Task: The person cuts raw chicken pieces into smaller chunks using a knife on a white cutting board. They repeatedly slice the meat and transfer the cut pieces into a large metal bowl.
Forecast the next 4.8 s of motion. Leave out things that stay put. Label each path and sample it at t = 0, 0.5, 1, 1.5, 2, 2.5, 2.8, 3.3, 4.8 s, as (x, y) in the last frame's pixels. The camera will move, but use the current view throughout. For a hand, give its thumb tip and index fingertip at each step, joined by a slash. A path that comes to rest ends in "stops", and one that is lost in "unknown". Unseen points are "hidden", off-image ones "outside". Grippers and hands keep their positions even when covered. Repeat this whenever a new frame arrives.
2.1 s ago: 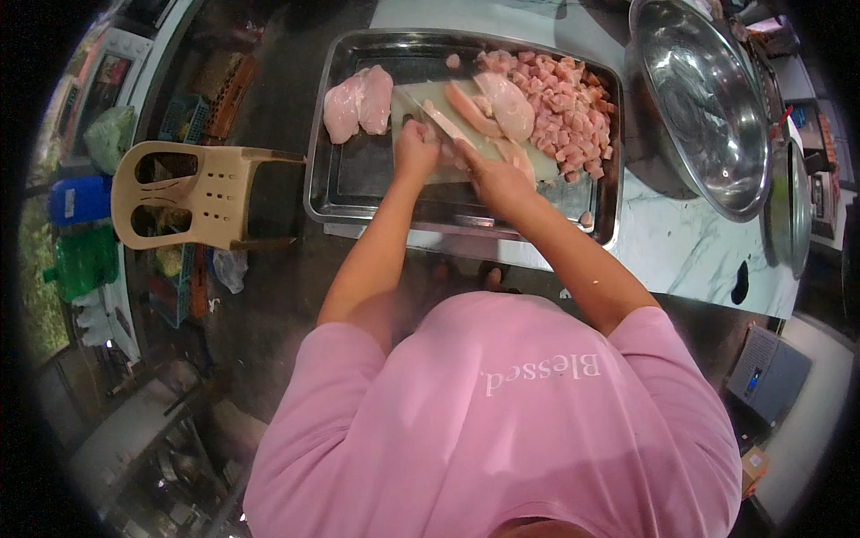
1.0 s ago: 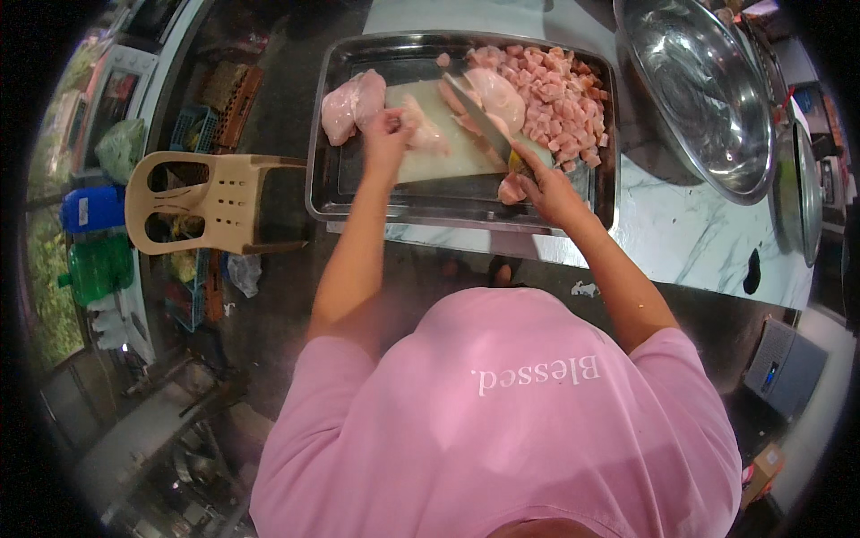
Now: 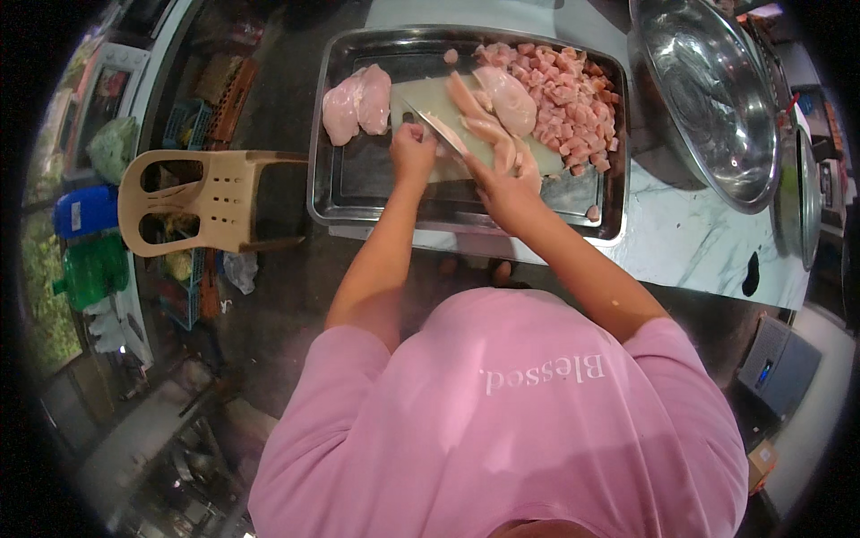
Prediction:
yellow-handled kitchen knife: (458, 153) (485, 162) (513, 153) (480, 178) (449, 139) (490, 167) (508, 152) (555, 176) (460, 148)
raw chicken piece: (435, 140) (423, 139) (439, 135) (435, 137) (438, 137) (404, 120) (446, 126) (422, 145) (439, 130)
left hand: (431, 135)/(420, 130) (420, 131)/(412, 122) (424, 134)/(414, 124) (432, 138)/(426, 132) (439, 142)/(432, 140) (397, 116)/(397, 110) (436, 132)/(431, 125) (421, 141)/(414, 129) (441, 143)/(435, 131)
right hand: (485, 193)/(470, 156) (498, 188)/(494, 154) (527, 194)/(530, 152) (500, 224)/(498, 183) (464, 185)/(462, 148) (510, 203)/(501, 167) (522, 189)/(520, 153) (570, 221)/(570, 180) (489, 183)/(474, 153)

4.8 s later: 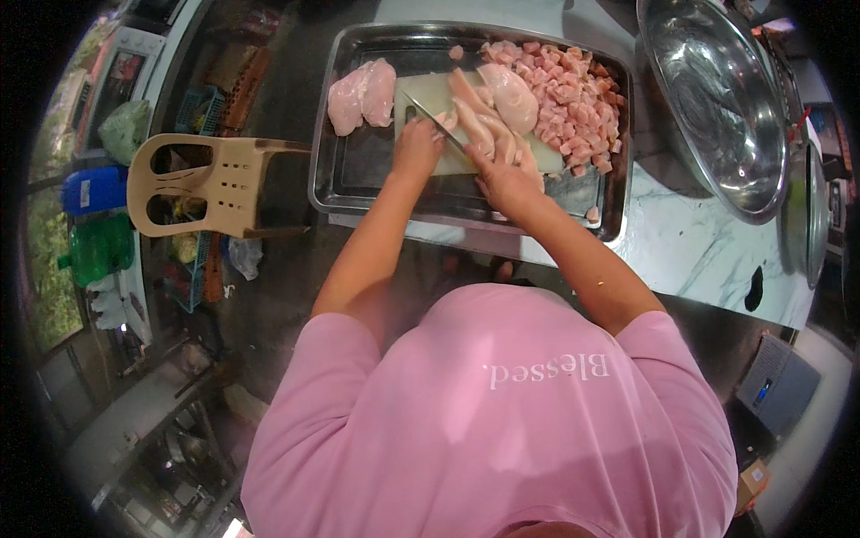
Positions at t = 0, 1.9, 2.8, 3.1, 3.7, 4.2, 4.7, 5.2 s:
yellow-handled kitchen knife: (457, 144) (555, 156) (638, 228) (631, 227) (571, 201) (480, 157) (481, 151) (448, 129)
raw chicken strip: (473, 128) (476, 128) (469, 133) (462, 142) (454, 127) (449, 125) (450, 128) (449, 122)
left hand: (439, 139)/(434, 127) (466, 143)/(457, 113) (483, 88)/(463, 80) (452, 115)/(442, 114) (438, 115)/(431, 99) (429, 115)/(422, 108) (432, 112)/(424, 114) (441, 120)/(432, 117)
right hand: (485, 179)/(470, 149) (564, 206)/(573, 160) (628, 275)/(649, 242) (623, 273)/(639, 239) (579, 248)/(589, 208) (501, 200)/(493, 159) (510, 190)/(495, 151) (472, 170)/(458, 133)

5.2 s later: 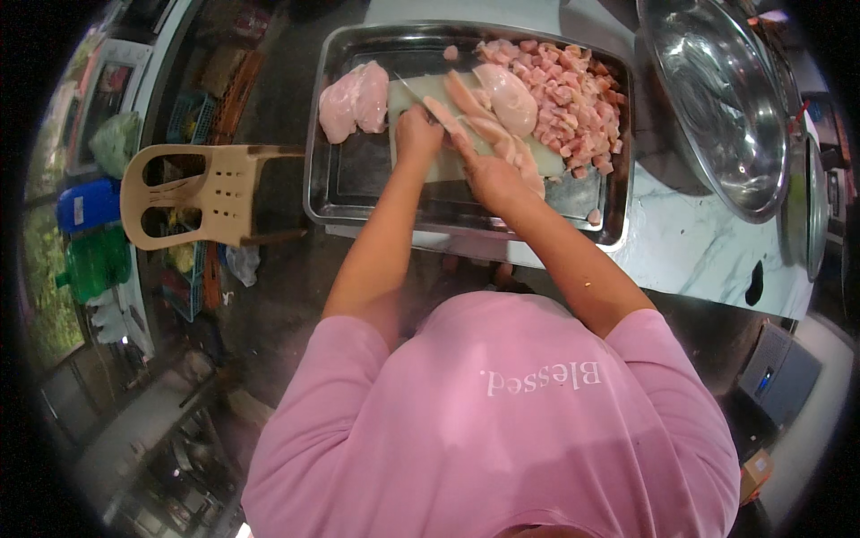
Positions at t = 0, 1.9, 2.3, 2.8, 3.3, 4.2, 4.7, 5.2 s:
yellow-handled kitchen knife: (446, 132) (595, 210) (587, 218) (507, 192) (503, 180) (484, 159) (506, 184) (534, 204)
raw chicken strip: (447, 125) (427, 129) stops
long raw chicken strip: (497, 137) (487, 158) (462, 143) (465, 149) (473, 155) (473, 159) (443, 146) (434, 121)
left hand: (439, 122)/(429, 119) (481, 132)/(463, 113) (455, 138)/(455, 123) (448, 132)/(439, 126) (454, 128)/(442, 121) (457, 138)/(447, 129) (427, 134)/(418, 121) (429, 113)/(428, 96)
right hand: (472, 174)/(457, 136) (594, 265)/(611, 225) (588, 268)/(603, 229) (520, 239)/(524, 196) (522, 226)/(521, 184) (505, 198)/(493, 165) (526, 228)/(520, 189) (552, 252)/(554, 209)

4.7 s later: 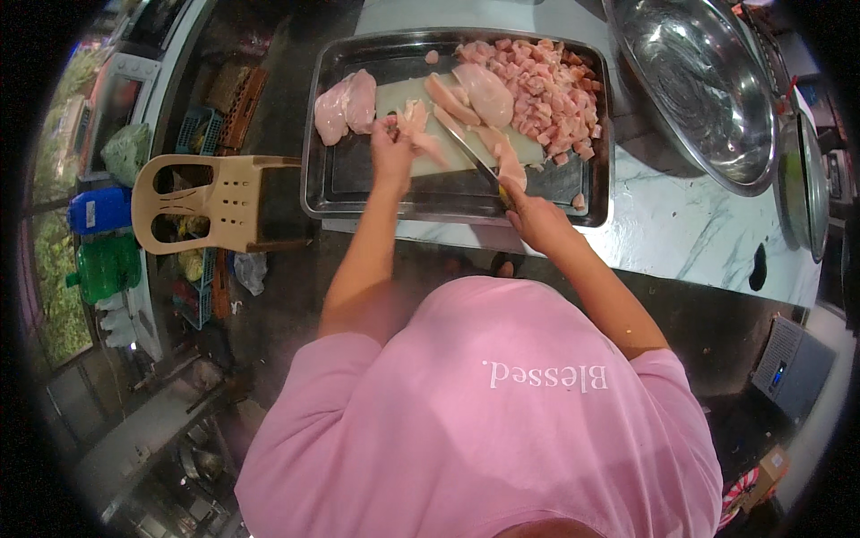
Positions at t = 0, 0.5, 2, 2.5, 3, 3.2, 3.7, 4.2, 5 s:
yellow-handled kitchen knife: (488, 174) (514, 189) (516, 187) (479, 152) (451, 131) (473, 158) (472, 150) (475, 171) (474, 153)
raw chicken strip: (407, 124) (413, 129) (426, 115) (428, 118) (427, 119) (428, 121) (427, 132) (430, 133) (423, 135)
long raw chicken strip: (426, 141) (418, 120) hidden hidden hidden hidden hidden hidden hidden
left hand: (412, 132)/(403, 120) (413, 112)/(412, 98) (433, 130)/(414, 110) (435, 133)/(418, 120) (435, 136)/(421, 123) (433, 135)/(417, 123) (434, 143)/(415, 126) (434, 147)/(421, 136) (431, 146)/(412, 129)
right hand: (510, 214)/(502, 178) (536, 235)/(534, 193) (538, 241)/(540, 196) (509, 192)/(497, 154) (484, 167)/(464, 134) (500, 187)/(484, 153) (501, 190)/(490, 151) (507, 208)/(489, 174) (504, 191)/(491, 152)

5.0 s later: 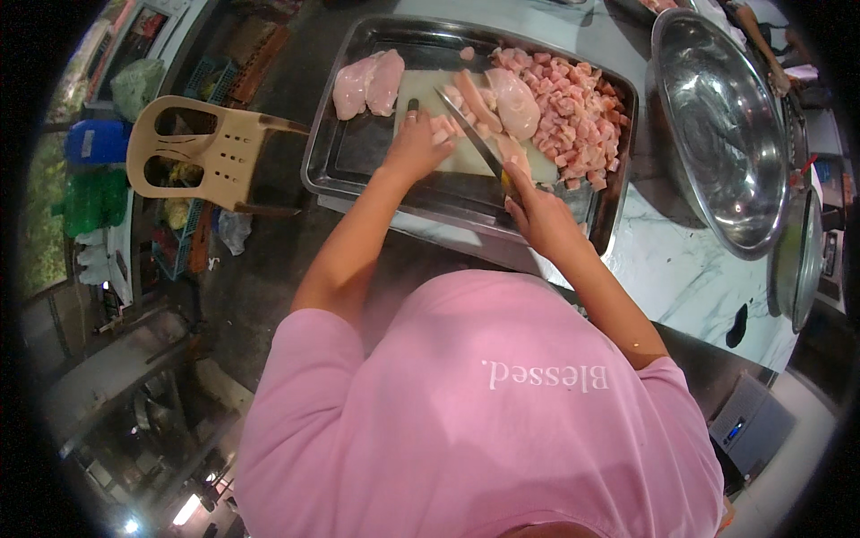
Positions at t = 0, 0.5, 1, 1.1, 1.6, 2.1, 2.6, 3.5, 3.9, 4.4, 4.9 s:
yellow-handled kitchen knife: (492, 160) (479, 174) (485, 171) (495, 162) (479, 175) (458, 157) (497, 162) (456, 158) (496, 173) (484, 179) (493, 172)
raw chicken strip: (442, 129) (443, 129) (438, 132) (441, 133) (436, 133) (438, 130) (433, 133) (434, 130) (424, 138) stops
left hand: (447, 142)/(432, 121) (443, 144)/(433, 132) (444, 140)/(433, 125) (447, 140)/(435, 126) (444, 148)/(428, 137) (443, 147)/(434, 133) (443, 147)/(425, 132) (438, 144)/(431, 137) (432, 140)/(420, 139) (428, 150)/(420, 143) (426, 145)/(415, 137)
right hand: (513, 205)/(509, 163) (501, 217)/(493, 177) (508, 199)/(502, 166) (515, 205)/(512, 170) (512, 225)/(500, 181) (486, 195)/(466, 162) (521, 208)/(514, 166) (497, 189)/(471, 161) (515, 211)/(512, 175) (514, 223)/(501, 183) (516, 213)/(505, 178)

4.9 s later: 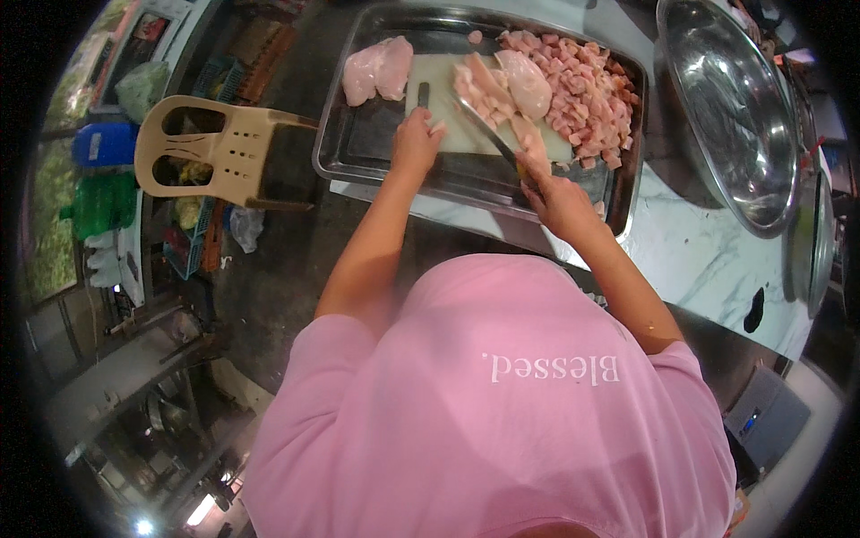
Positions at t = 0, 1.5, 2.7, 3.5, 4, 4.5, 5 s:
yellow-handled kitchen knife: (507, 152) (600, 164) (618, 196) (609, 199) (624, 199) (617, 204) (541, 190)
thick raw chicken strip: (488, 81) (494, 71) (447, 125) stops
handful of diced chicken: hidden hidden (497, 100) (490, 88) (557, 164) (567, 194) (567, 194)
left hand: (438, 130)/(426, 122) (478, 83)/(484, 64) (486, 91)/(489, 71) (477, 80)/(485, 65) (534, 160)/(548, 146) (486, 74)/(473, 66) (429, 117)/(421, 117)
right hand: (531, 193)/(519, 158) (605, 221)/(618, 176) (625, 246)/(640, 205) (618, 248)/(630, 208) (629, 251)/(642, 212) (620, 254)/(636, 214) (570, 233)/(563, 192)

